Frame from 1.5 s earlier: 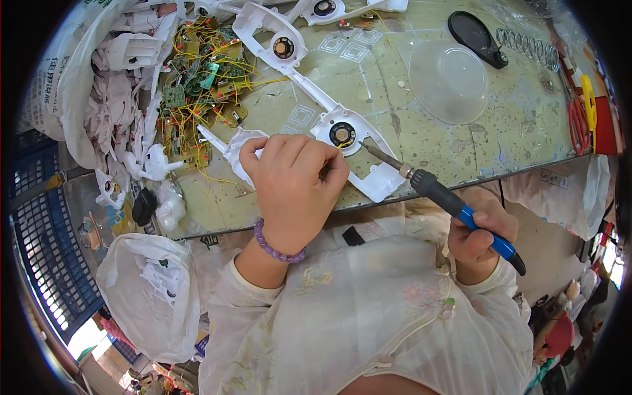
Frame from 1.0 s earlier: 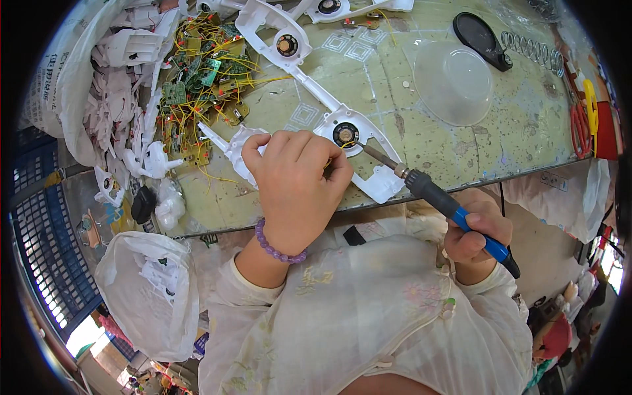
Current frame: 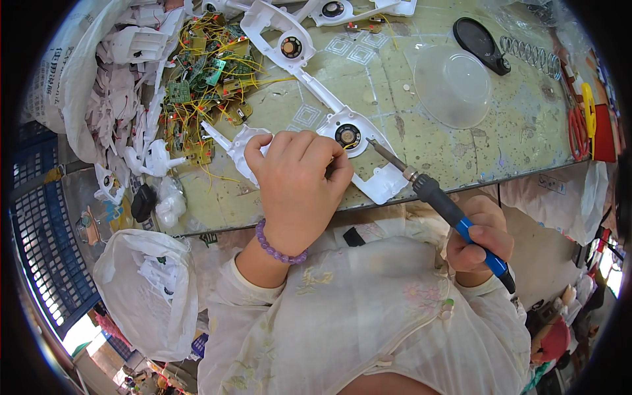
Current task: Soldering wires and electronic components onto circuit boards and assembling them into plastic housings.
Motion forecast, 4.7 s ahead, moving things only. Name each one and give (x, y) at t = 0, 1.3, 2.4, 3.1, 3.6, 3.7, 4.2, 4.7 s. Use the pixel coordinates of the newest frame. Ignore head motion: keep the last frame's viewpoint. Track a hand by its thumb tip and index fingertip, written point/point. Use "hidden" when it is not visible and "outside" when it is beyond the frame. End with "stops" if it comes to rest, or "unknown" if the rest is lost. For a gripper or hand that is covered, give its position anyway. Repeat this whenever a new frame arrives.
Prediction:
blue and black soldering iron: (441, 202) (452, 190) (436, 189) (435, 186) (480, 172) (522, 153) (586, 103) (553, 64)
green circuit board with yellow wires: hidden (334, 168) hidden hidden hidden hidden (336, 176) (310, 163)
left hand: (336, 156)/(331, 157) (349, 151)/(344, 149) (345, 155)/(344, 154) (344, 152)/(341, 151) (347, 151)/(343, 149) (349, 150)/(347, 141) (323, 125)/(337, 110) (321, 168)/(311, 145)
right hand: (467, 266)/(474, 227) (485, 242)/(487, 210) (471, 243)/(472, 209) (462, 214)/(469, 201) (513, 223)/(517, 190) (544, 221)/(549, 181) unknown

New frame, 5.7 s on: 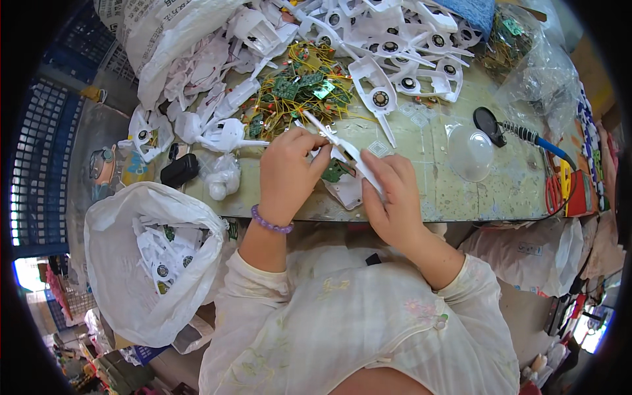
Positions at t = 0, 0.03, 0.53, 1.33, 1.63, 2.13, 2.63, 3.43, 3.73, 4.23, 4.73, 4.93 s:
white front housing with speaker: (351, 153) (351, 151) (355, 146) (342, 159) (130, 232) hidden hidden hidden hidden hidden hidden hidden
white back housing: (346, 188) (346, 188) (338, 182) (328, 171) (121, 245) hidden hidden hidden hidden hidden hidden hidden
green circuit board with yellow wires: (334, 172) (333, 171) (331, 161) (321, 160) (118, 231) hidden hidden hidden hidden hidden hidden hidden
white back housing: (225, 135) (225, 135) (225, 135) (225, 135) (225, 135) (225, 135) (272, 152) (348, 182) (345, 177) (333, 173) (335, 182) (335, 182)
bright green circuit board: (324, 89) (324, 89) (324, 89) (324, 89) (324, 89) (324, 89) (324, 89) (324, 89) (324, 89) (329, 96) (366, 116) (361, 118)
left hand: (327, 148)/(321, 144) (327, 147)/(321, 143) (327, 176)/(323, 169) (354, 173)/(326, 132) (140, 237)/(109, 223) (195, 197)/(194, 169) (226, 116)/(219, 116) (331, 144)/(322, 130) (376, 180)/(375, 172) (366, 170)/(359, 160) (332, 103)/(330, 80) (331, 96)/(339, 82)
right hand: (365, 182)/(364, 155) (366, 183)/(365, 155) (357, 192)/(349, 158) (352, 203)/(369, 158) (337, 249)/(337, 218) (352, 240)/(348, 224) (393, 212)/(393, 200) (373, 191)/(370, 177) (373, 111)/(370, 103) (366, 95)/(368, 82) (385, 131)/(388, 114) (374, 146)/(373, 126)

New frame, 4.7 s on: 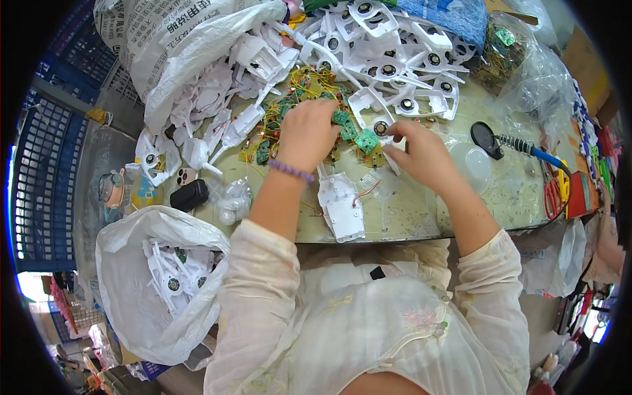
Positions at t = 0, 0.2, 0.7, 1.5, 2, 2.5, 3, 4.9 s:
blue and black soldering iron: (530, 149) (530, 149) (530, 149) (530, 149) (530, 149) (530, 149) (530, 149) (441, 235)
green circuit board with yellow wires: hidden hidden (349, 97) (410, 178) (396, 192) (393, 193) stops
left hand: (335, 130)/(332, 107) (334, 122)/(340, 108) (338, 108)/(337, 103) (352, 189)/(354, 175) (372, 201)/(370, 195) (366, 211)/(366, 203) (375, 215)/(377, 206) (376, 208)/(376, 205)
right hand: (386, 154)/(388, 137) (376, 169)/(374, 149) (392, 154)/(398, 128) (423, 182)/(425, 165) (407, 194)/(407, 176) (403, 191)/(403, 167) (520, 171)/(533, 172) (456, 252)/(455, 242)

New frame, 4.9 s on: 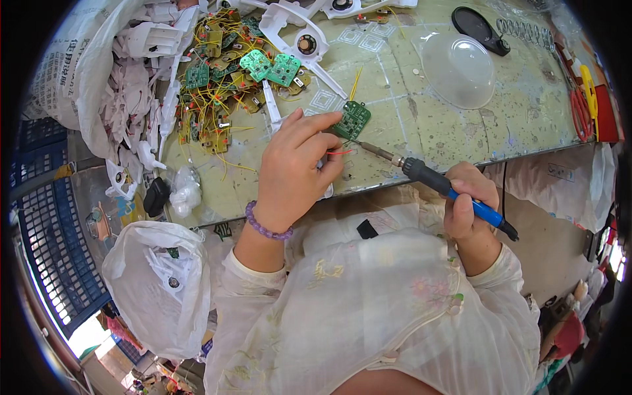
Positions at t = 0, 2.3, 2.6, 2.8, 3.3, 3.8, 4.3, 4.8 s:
blue and black soldering iron: (430, 177) (428, 176) (427, 177) (426, 177) (430, 175) (447, 169) (453, 169) (447, 169)
right hand: (458, 197)/(455, 182) (461, 203)/(457, 182) (457, 203)/(456, 184) (454, 202)/(455, 184) (466, 203)/(461, 182) (485, 190)/(480, 172) stops

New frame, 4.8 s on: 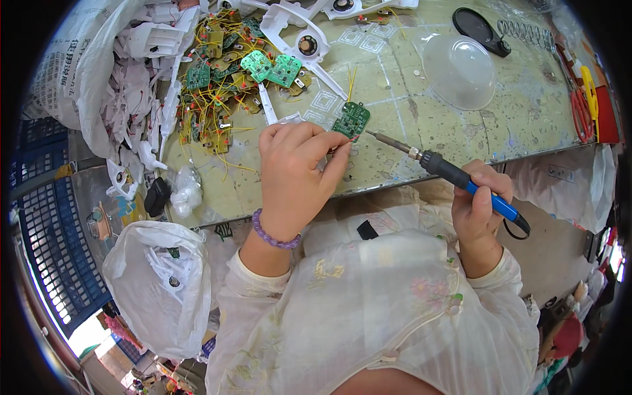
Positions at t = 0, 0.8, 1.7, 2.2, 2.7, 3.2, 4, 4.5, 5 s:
blue and black soldering iron: (447, 171) (434, 174) (426, 176) (436, 174) (607, 136) (558, 41) (553, 37) stops
green circuit board with yellow wires: (352, 120) (352, 120) (352, 120) (352, 120) (355, 121) (362, 118) (305, 141) (259, 136) (293, 159)
left hand: (341, 149)/(339, 146) (337, 149)/(337, 146) (336, 149)/(337, 145) (337, 148)/(335, 146) (353, 149)/(347, 126) (366, 135)/(353, 103) (304, 170)/(296, 128) (263, 157)/(230, 121) (282, 146)/(277, 140)
right hand: (483, 192)/(478, 174) (467, 202)/(463, 180) (452, 203)/(452, 186) (467, 205)/(463, 182) unknown

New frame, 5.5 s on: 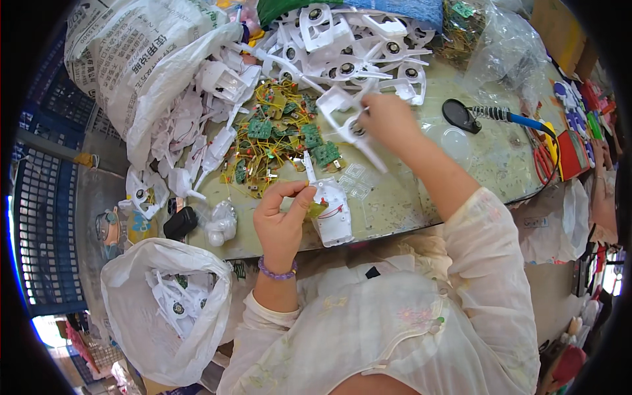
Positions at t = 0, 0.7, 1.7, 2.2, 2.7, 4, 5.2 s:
blue and black soldering iron: (507, 116) (507, 116) (511, 116) (484, 204) (444, 203) (431, 198) (456, 198)
green circuit board with yellow wires: (316, 208) (328, 210) hidden hidden (376, 219) stops
white front housing with speaker: (348, 120) (386, 183) stops
left hand: (308, 193)/(302, 187) (348, 204)/(346, 196) (372, 213)/(371, 209) (376, 199)/(374, 198) (371, 189)/(368, 189) unknown
right hand: (363, 116)/(364, 109) (362, 199)/(357, 189) (525, 115)/(525, 116) (525, 229)/(517, 212) (458, 237)/(460, 222) (440, 230)/(441, 216) (484, 230)/(478, 213)

